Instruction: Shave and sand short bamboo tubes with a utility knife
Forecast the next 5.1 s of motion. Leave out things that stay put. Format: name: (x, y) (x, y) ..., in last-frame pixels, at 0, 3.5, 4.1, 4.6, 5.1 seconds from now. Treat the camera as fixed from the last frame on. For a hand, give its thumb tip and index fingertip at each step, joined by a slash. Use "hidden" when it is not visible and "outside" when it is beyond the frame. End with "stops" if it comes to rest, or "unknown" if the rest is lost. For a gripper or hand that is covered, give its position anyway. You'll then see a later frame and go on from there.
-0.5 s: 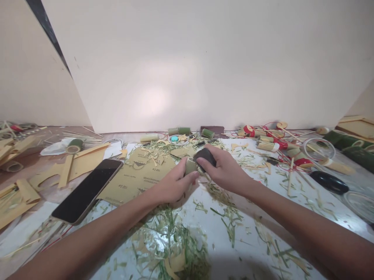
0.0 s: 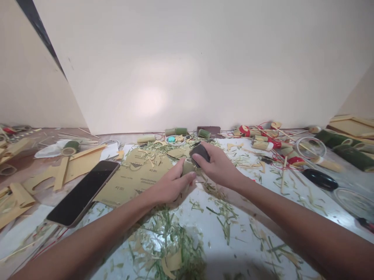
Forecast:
left hand: (197, 171)/(193, 171) (192, 164)/(193, 164) (197, 168)/(195, 166) (196, 166)/(196, 164) unknown

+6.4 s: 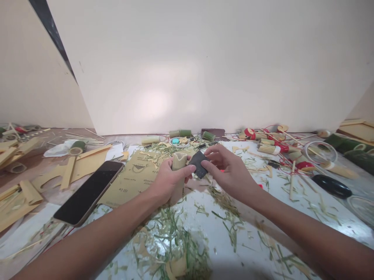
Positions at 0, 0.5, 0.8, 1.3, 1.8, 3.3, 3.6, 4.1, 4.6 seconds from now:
short pale green bamboo tube: (179, 166) (181, 165) (181, 165) (186, 168) (180, 167) (193, 172) (192, 169) (195, 180) (200, 179)
small folded dark sandpaper: (199, 164) (201, 168) (205, 168) (204, 164) (200, 163) (202, 170) (193, 180) (213, 159) (204, 170)
left hand: (198, 166)/(191, 167) (199, 169)/(188, 156) (199, 169)/(192, 159) (205, 176)/(198, 167) (204, 170)/(192, 166) (203, 176)/(198, 172) (200, 177)/(196, 172) (205, 189)/(200, 179) (202, 182)/(198, 180)
right hand: (202, 162)/(204, 158) (200, 174)/(196, 168) (203, 171)/(200, 174) (201, 162)/(213, 175) (197, 165)/(205, 174) (201, 171)/(198, 170) (195, 178)/(194, 177) (210, 163)/(213, 163) (207, 174)/(217, 182)

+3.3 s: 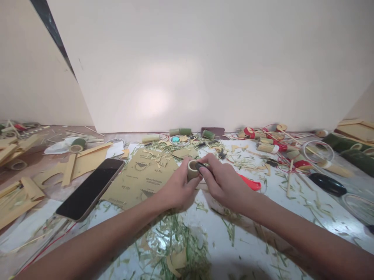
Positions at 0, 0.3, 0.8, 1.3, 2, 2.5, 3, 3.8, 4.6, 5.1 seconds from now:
short pale green bamboo tube: (193, 170) (192, 167) (195, 178) (199, 176) (196, 176) stops
small folded dark sandpaper: (202, 167) (193, 177) (212, 157) (204, 168) (204, 168) (203, 165) (202, 163) (203, 161) (203, 166) (203, 167)
left hand: (202, 174)/(198, 170) (200, 175)/(196, 170) (205, 186)/(200, 176) (202, 180)/(198, 178) (201, 182)/(198, 175) (200, 181)/(194, 178) stops
right hand: (201, 168)/(198, 168) (195, 175)/(194, 174) (210, 161)/(213, 161) (207, 172)/(217, 180) (203, 167)/(206, 171) stops

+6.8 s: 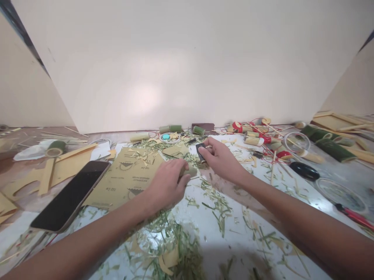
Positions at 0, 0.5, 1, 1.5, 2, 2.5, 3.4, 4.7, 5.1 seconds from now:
short pale green bamboo tube: (189, 172) (182, 168) (181, 169) (179, 166) (178, 164) (182, 159) (187, 160) (183, 159) (182, 160)
small folded dark sandpaper: (201, 152) (202, 158) (189, 164) (188, 169) (196, 158) (189, 152) (190, 150) (192, 148) (186, 151)
left hand: (187, 177)/(188, 171) (188, 175)/(188, 164) (187, 174)/(189, 168) (187, 171)/(184, 171) (184, 169)/(182, 170) (189, 165)/(186, 167) (187, 164)/(186, 165) (185, 166)/(184, 165) (186, 164)/(187, 163)
right hand: (199, 149)/(203, 153) (199, 153)/(204, 158) (190, 165)/(189, 166) (188, 165)/(189, 166) (191, 157)/(193, 155) (187, 152)/(192, 154) (190, 152)/(194, 154) (191, 148)/(195, 150) (187, 151)/(190, 154)

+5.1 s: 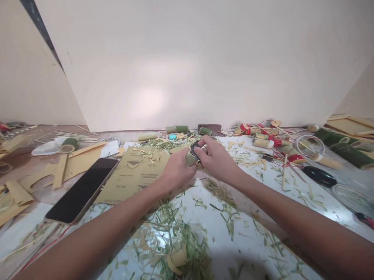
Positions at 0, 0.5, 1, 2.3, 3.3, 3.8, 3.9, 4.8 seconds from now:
short pale green bamboo tube: (191, 159) (194, 160) (193, 160) (192, 158) (185, 154) (188, 156) (190, 156) (192, 157)
small folded dark sandpaper: (195, 150) (196, 150) (198, 154) (197, 155) (202, 144) (197, 156) stops
right hand: (196, 150)/(200, 152) (198, 151)/(201, 154) (198, 152)/(203, 154) (196, 153)/(202, 155) (200, 141)/(203, 143) (197, 154)/(202, 158) (197, 153)/(201, 157) (195, 150)/(199, 154)

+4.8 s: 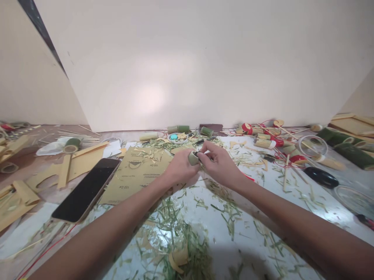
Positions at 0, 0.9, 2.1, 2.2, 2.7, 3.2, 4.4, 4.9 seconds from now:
short pale green bamboo tube: (193, 159) (191, 155) (190, 156) (189, 157) (184, 155) (185, 155) (196, 162) (196, 162)
small folded dark sandpaper: (199, 157) (196, 150) (194, 152) (192, 153) (191, 151) (206, 167) (216, 174) (216, 174)
black smartphone: (88, 190) (88, 190) (88, 190) (88, 190) (88, 190) (88, 190) hidden (149, 164)
left hand: (198, 162)/(194, 163) (199, 161)/(194, 162) (196, 161)/(190, 162) (195, 161)/(190, 162) (197, 161)/(190, 163) (197, 160)/(188, 149) unknown
right hand: (196, 152)/(200, 156) (196, 151)/(200, 156) (194, 152)/(199, 156) (194, 152)/(200, 157) (193, 151)/(197, 155) (202, 170)/(208, 175) (214, 156)/(212, 155) (125, 190)/(135, 159)

